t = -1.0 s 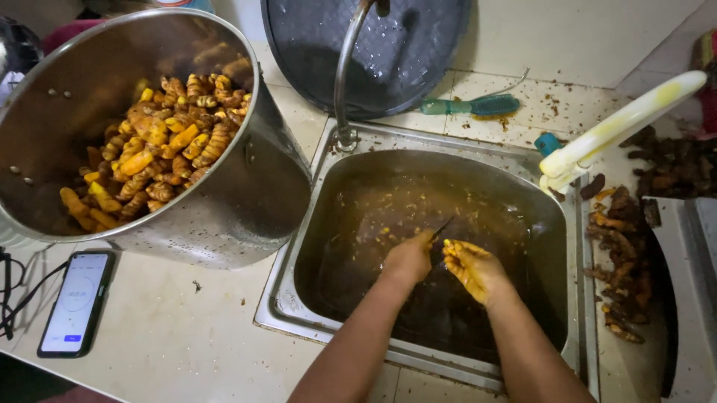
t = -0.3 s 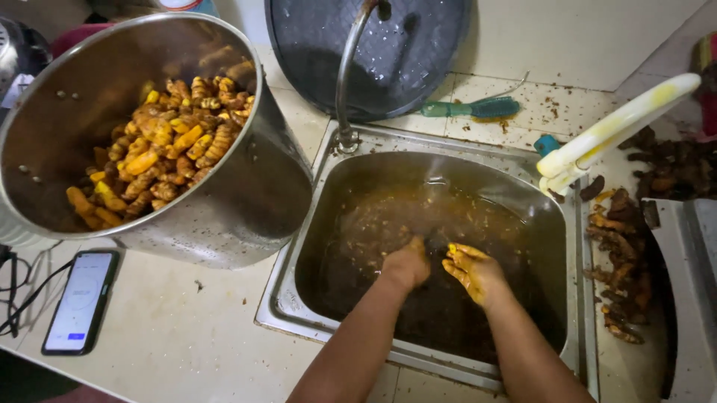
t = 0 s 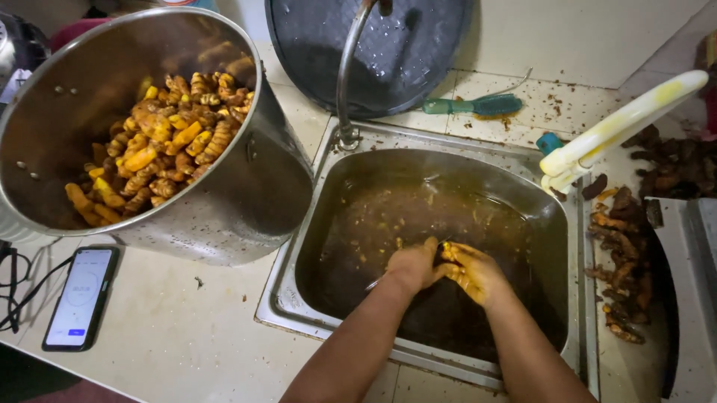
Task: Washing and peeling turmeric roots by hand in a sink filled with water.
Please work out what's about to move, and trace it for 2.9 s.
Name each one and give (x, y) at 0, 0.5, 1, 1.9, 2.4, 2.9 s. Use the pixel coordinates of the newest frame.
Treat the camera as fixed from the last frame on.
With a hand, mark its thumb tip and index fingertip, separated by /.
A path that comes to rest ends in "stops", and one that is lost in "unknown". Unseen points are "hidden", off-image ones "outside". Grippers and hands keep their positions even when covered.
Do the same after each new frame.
small yellow turmeric root: (449, 250) (454, 247) (457, 247) (458, 246) (453, 271) (454, 247)
left hand: (449, 268)/(428, 252) (455, 262)/(437, 253) (459, 263)/(443, 253) (456, 261)/(439, 256) (409, 261)/(403, 254) (453, 260)/(437, 251)
right hand: (453, 249)/(449, 243) (457, 245)/(450, 236) (455, 246)/(454, 241) (459, 244)/(452, 236) (452, 278)/(451, 271) (460, 247)/(454, 236)

